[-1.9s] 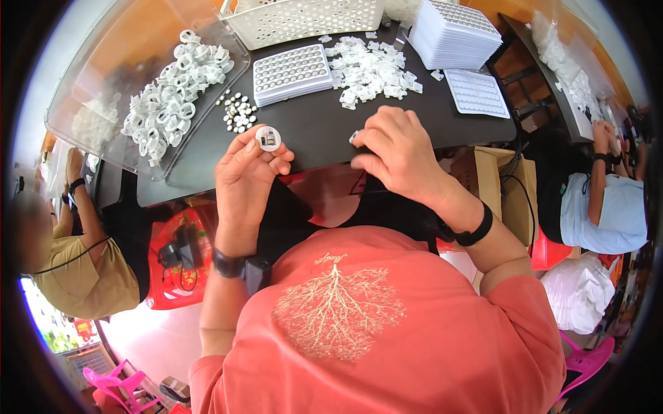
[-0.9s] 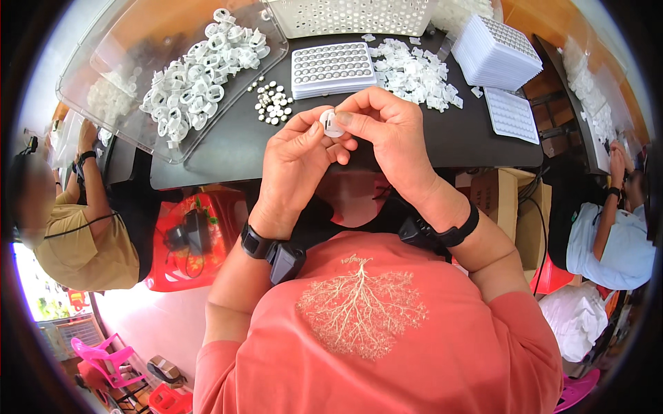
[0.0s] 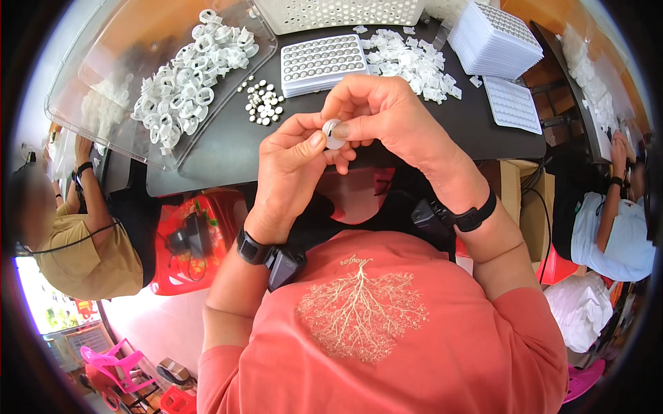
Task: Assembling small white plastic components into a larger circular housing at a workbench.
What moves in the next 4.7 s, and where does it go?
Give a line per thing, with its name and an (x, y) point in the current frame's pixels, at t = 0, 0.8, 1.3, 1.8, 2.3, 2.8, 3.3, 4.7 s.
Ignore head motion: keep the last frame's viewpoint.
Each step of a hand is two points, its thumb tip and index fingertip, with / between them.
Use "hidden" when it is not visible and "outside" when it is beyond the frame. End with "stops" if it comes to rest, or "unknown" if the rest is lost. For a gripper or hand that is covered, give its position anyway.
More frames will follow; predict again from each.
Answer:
round white plastic housing: (334, 134) (327, 125) (330, 126) (330, 128) (331, 132) (324, 129) (324, 130) (338, 109)
left hand: (319, 131)/(331, 121) (309, 124)/(328, 111) (315, 125)/(333, 114) (314, 124)/(330, 114) (311, 130)/(326, 120) (301, 122)/(325, 118) (304, 125)/(321, 118) (322, 129)/(327, 115)
right hand: (334, 128)/(333, 123) (336, 123)/(342, 122) (340, 120)/(342, 120) (327, 117)/(328, 112) (331, 129)/(321, 124) (335, 131)/(317, 116) (325, 131)/(318, 123) (344, 97)/(348, 88)

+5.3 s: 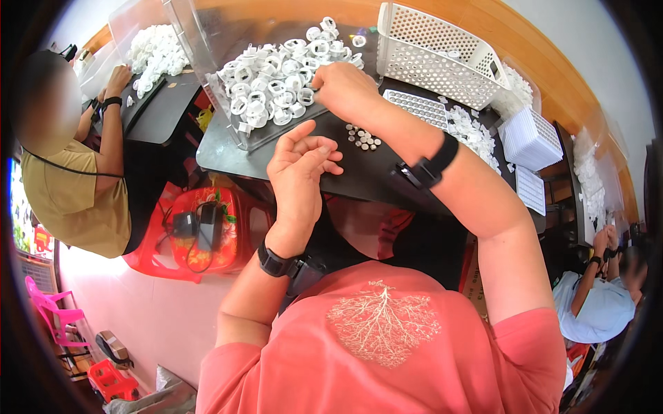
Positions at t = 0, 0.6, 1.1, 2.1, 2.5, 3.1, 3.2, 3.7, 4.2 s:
round white plastic housing: hidden (344, 125) (400, 170) (382, 169) (379, 170) (346, 149) (346, 149) (355, 148) (386, 149)
left hand: (323, 146)/(314, 126) (324, 145)/(323, 121) (396, 184)/(395, 159) (373, 178)/(379, 156) (377, 185)/(376, 160) (329, 147)/(342, 138) (330, 149)/(342, 138) (343, 150)/(352, 138) (373, 149)/(379, 135)
right hand: (324, 93)/(321, 89) (349, 124)/(360, 132) (409, 170)/(408, 185) (391, 167)/(391, 183) (390, 165)/(386, 184) (385, 149)/(380, 147) (385, 149)/(383, 148) (411, 203)/(419, 192) (409, 213)/(418, 206)

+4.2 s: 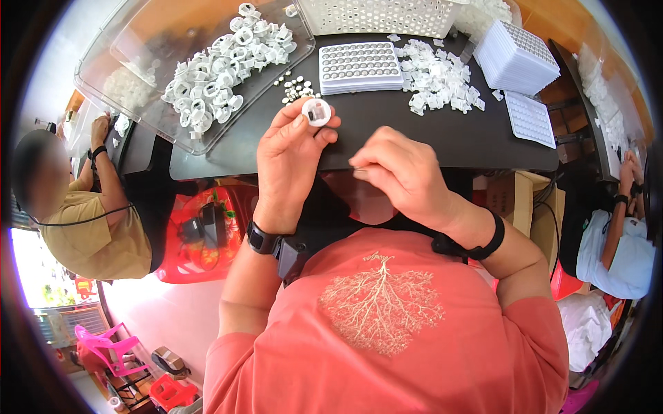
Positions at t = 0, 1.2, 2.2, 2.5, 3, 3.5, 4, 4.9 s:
round white plastic housing: (316, 112) (332, 117) (319, 107) (323, 108) (327, 111) (324, 138) (319, 142) (286, 142)
silver button cell battery: hidden (336, 122) (304, 174) (306, 174) (314, 173) (329, 138) (318, 144) (288, 145)
left hand: (297, 117)/(308, 99) (313, 118)/(324, 102) (299, 109)/(310, 94) (302, 109)/(313, 95) (308, 115)/(316, 99) (309, 140)/(318, 123) (304, 146)/(314, 125) (263, 143)/(284, 130)
right hand: (360, 174)/(365, 165) (349, 124)/(346, 120) (316, 174)/(313, 170) (316, 176)/(311, 169) (322, 176)/(323, 171) (334, 141)/(340, 138) (330, 145)/(329, 143) (327, 111)/(323, 107)

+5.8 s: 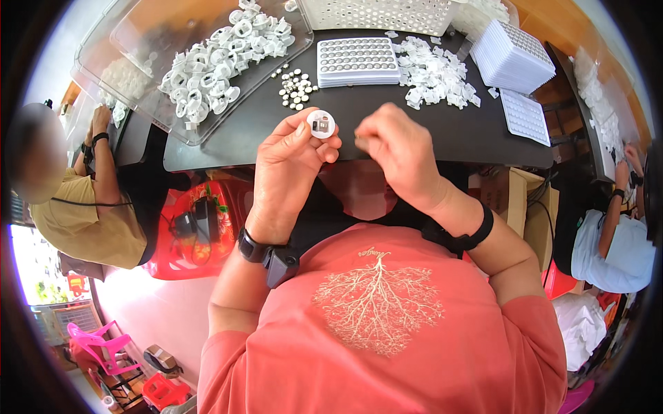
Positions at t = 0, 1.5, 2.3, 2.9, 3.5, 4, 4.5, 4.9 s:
round white plastic housing: (320, 124) (329, 126) (330, 128) (328, 124) (329, 126) (331, 125) (336, 121) (339, 121)
silver button cell battery: (357, 135) (330, 126) (329, 128) (327, 124) (328, 126) (329, 124) (334, 119) (339, 121)
left hand: (298, 123)/(315, 110) (315, 123)/(328, 118) (315, 122)/(329, 119) (311, 119)/(325, 116) (313, 120)/(327, 115) (313, 119)/(326, 114) (318, 114)/(329, 111) (322, 114)/(339, 110)
right hand: (362, 145)/(367, 142) (337, 123)/(342, 124) (337, 125)/(340, 124) (335, 124)/(337, 126) (343, 121)/(340, 124) (335, 121)/(338, 124) (337, 116)/(339, 116) (344, 112)/(342, 107)

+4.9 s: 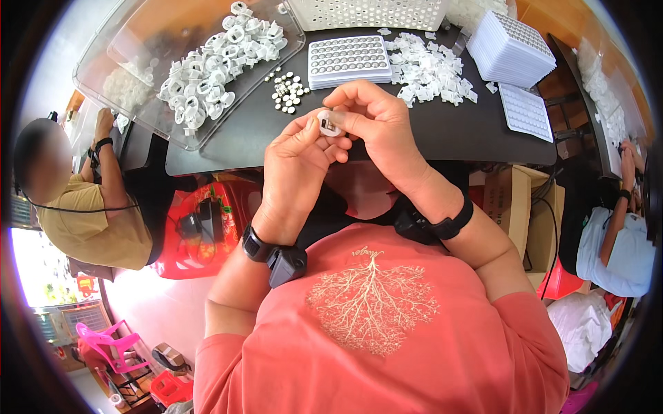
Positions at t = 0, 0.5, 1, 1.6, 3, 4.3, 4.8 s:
round white plastic housing: (328, 123) (347, 121) (338, 115) (338, 117) (318, 114) (334, 121) (335, 123)
silver button cell battery: (329, 123) (348, 121) (340, 113) (339, 115) (320, 112) hidden hidden
small translucent plastic cover: hidden hidden hidden hidden (361, 154) (337, 122) (337, 124)
left hand: (311, 117)/(329, 112) (328, 116)/(344, 111) (318, 106)/(337, 104) (323, 119)/(335, 102) (298, 118)/(312, 101) (317, 117)/(335, 105) (318, 117)/(335, 108)
right hand: (332, 115)/(329, 110) (394, 109)/(392, 106) (415, 105)/(411, 97) (396, 93)/(393, 92) (370, 165)/(375, 158) (345, 120)/(347, 114) (342, 123)/(347, 120)

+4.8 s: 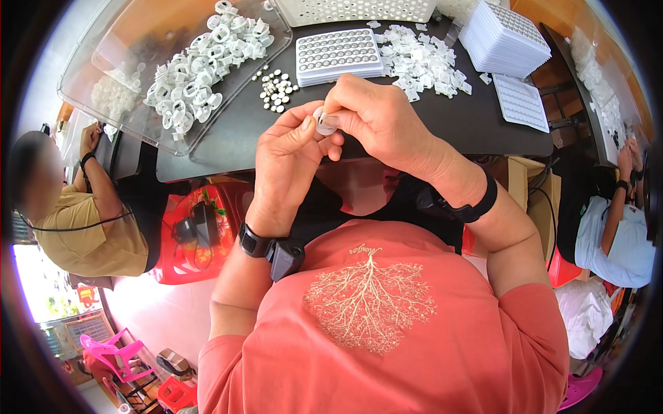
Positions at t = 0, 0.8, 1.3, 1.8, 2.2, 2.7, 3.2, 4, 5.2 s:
round white plastic housing: (325, 121) (324, 120) (322, 120) (321, 119) (318, 118) (322, 125) outside hidden hidden
round white plastic housing: hidden hidden hidden hidden hidden hidden hidden (229, 97) (323, 116)
left hand: (307, 116)/(325, 106) (306, 113)/(326, 104) (305, 116)/(324, 107) (300, 111)/(322, 106) (300, 111)/(319, 103) (303, 112)/(322, 116) (276, 123)/(295, 104) (220, 145)/(227, 125) (299, 117)/(311, 104)
right hand: (332, 121)/(338, 118) (334, 109)/(341, 117) (318, 119)/(325, 111) (322, 118)/(314, 111) (314, 116)/(311, 105) (317, 124)/(317, 117) outside (233, 92)/(235, 88) (327, 107)/(332, 109)

